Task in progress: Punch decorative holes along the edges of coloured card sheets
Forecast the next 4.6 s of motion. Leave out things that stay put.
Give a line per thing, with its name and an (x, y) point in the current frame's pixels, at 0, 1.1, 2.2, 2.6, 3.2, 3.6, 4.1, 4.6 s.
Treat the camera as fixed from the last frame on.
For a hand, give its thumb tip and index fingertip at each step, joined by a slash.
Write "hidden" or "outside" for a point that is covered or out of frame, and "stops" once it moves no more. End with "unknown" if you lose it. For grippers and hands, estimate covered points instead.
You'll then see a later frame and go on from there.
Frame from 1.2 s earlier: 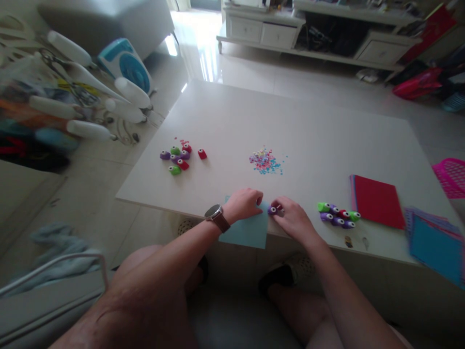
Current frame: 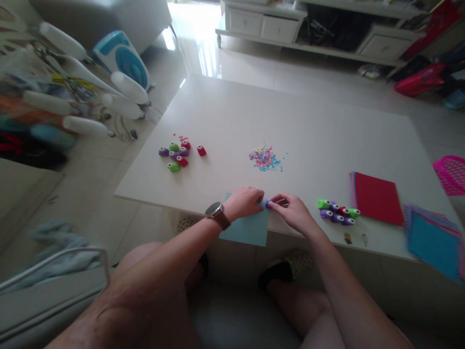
light blue card sheet: (246, 226) (245, 226) (249, 224) (249, 224) (248, 224) (248, 224) (250, 218) (249, 210)
purple craft punch: (270, 205) (267, 203) (277, 198) (284, 197) (285, 199) (287, 200) (306, 201) hidden
left hand: (260, 207)/(260, 205) (267, 208)/(260, 205) (259, 202)/(258, 203) (257, 207)/(259, 203) (258, 207)/(259, 204) (258, 207)/(259, 204) (259, 202)/(259, 202) (259, 196)/(260, 195)
right hand: (268, 203)/(270, 205) (268, 201)/(270, 202) (276, 199)/(278, 195) (284, 201)/(282, 198) (283, 204)/(276, 192) (284, 200)/(279, 194) (300, 202)/(301, 202) (286, 202)/(285, 199)

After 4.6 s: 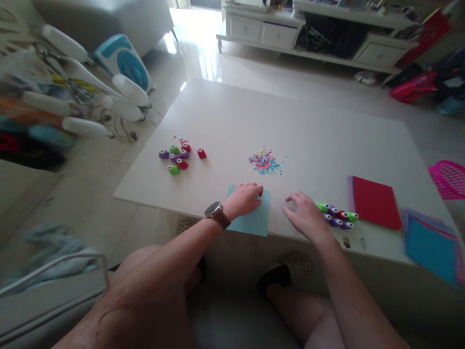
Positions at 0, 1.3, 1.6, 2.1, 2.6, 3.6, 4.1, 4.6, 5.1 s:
light blue card sheet: (249, 214) (249, 213) (249, 213) (249, 213) (248, 217) (251, 220) (250, 220) (246, 225) (246, 227)
red craft punch: (201, 153) hidden (256, 185) (277, 200) (279, 199) (279, 201) (277, 202) (271, 207) (269, 209)
left hand: (258, 200)/(260, 198) (221, 173)/(228, 167) (265, 192)/(260, 182) (271, 203)/(270, 193) (256, 204)/(262, 191) (260, 198)/(268, 187) (260, 199)/(269, 187) (257, 200)/(269, 194) (262, 209)/(256, 207)
right hand: (285, 205)/(285, 203) (276, 213)/(270, 208) (270, 207)/(267, 194) (274, 204)/(270, 196) (279, 204)/(272, 196) (278, 205)/(275, 201) (277, 206)/(273, 203) (274, 210)/(269, 210) (270, 208)/(269, 209)

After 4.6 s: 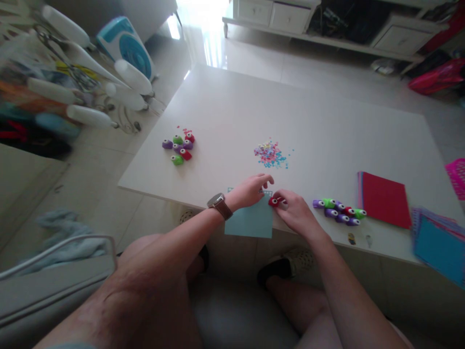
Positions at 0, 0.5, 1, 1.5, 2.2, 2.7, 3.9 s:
red craft punch: (275, 201) (273, 203) (272, 203) (272, 202) (272, 203) (275, 203) (288, 202)
left hand: (260, 194)/(274, 187) (266, 202)/(259, 200) (264, 207)/(261, 202) (273, 205)/(261, 203) (278, 200)/(262, 200) (272, 196)/(261, 201) (266, 198)/(261, 200)
right hand: (278, 204)/(273, 204) (274, 201)/(273, 202) (273, 201)/(273, 203) (271, 201)/(273, 202) (270, 201)/(278, 205) (274, 201)/(280, 203) (286, 203)/(277, 190)

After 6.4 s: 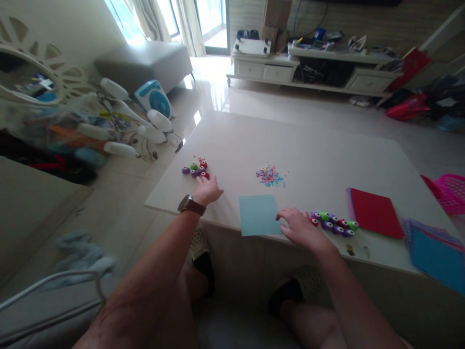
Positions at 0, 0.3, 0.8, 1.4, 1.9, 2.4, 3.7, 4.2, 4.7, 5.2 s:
light blue card sheet: (260, 215) (260, 215) (260, 215) (260, 215) (260, 215) (261, 217) (258, 220) (255, 221) (255, 228) (254, 230)
purple craft punch: (195, 174) (195, 174) hidden hidden (252, 206) (287, 205) (281, 206) (276, 212) (275, 215) (273, 215)
left hand: (221, 190)/(213, 180) (222, 193)/(214, 180) (212, 180)/(201, 171) (201, 197)/(202, 195) (256, 208)/(251, 202) (264, 203)/(264, 194) (258, 205)/(267, 201) (256, 206)/(267, 202) (267, 218)/(265, 213) (267, 220)/(265, 214)
right hand: (284, 225)/(276, 223) (281, 227)/(274, 224) (281, 225)/(275, 223) (282, 225)/(276, 223) (270, 221)/(265, 211) (288, 209)/(284, 206) (281, 209)/(281, 206) (277, 214)/(276, 213) stops

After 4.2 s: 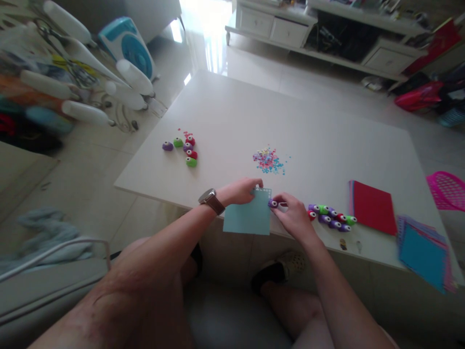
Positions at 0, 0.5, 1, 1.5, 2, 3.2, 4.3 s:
light blue card sheet: (248, 212) (247, 219) stops
purple craft punch: (273, 204) (271, 207) (270, 207) (268, 206) (269, 206) (303, 211) (311, 208)
left hand: (250, 195)/(262, 190) (262, 209)/(260, 202) (261, 211)/(260, 204) (272, 203)/(260, 203) (270, 202)/(260, 202) (257, 202)/(258, 204) (258, 202)/(258, 204)
right hand: (274, 205)/(272, 204) (270, 209)/(271, 204) (270, 205)/(271, 206) (268, 203)/(273, 205) (268, 203)/(276, 207) (304, 211)/(301, 209) (285, 208)/(284, 209)

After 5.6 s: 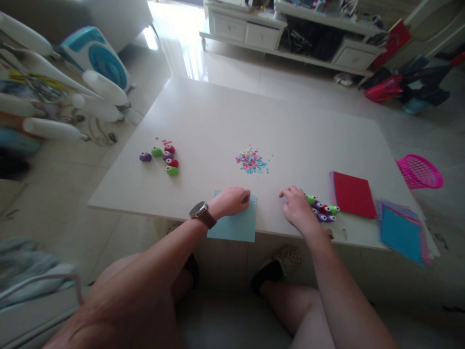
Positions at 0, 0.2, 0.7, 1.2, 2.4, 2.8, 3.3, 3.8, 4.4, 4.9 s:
left hand: (245, 203)/(246, 205) (249, 209)/(247, 204) (249, 216)/(247, 204) stops
right hand: (289, 203)/(279, 199) (266, 212)/(264, 195) (260, 226)/(262, 196) stops

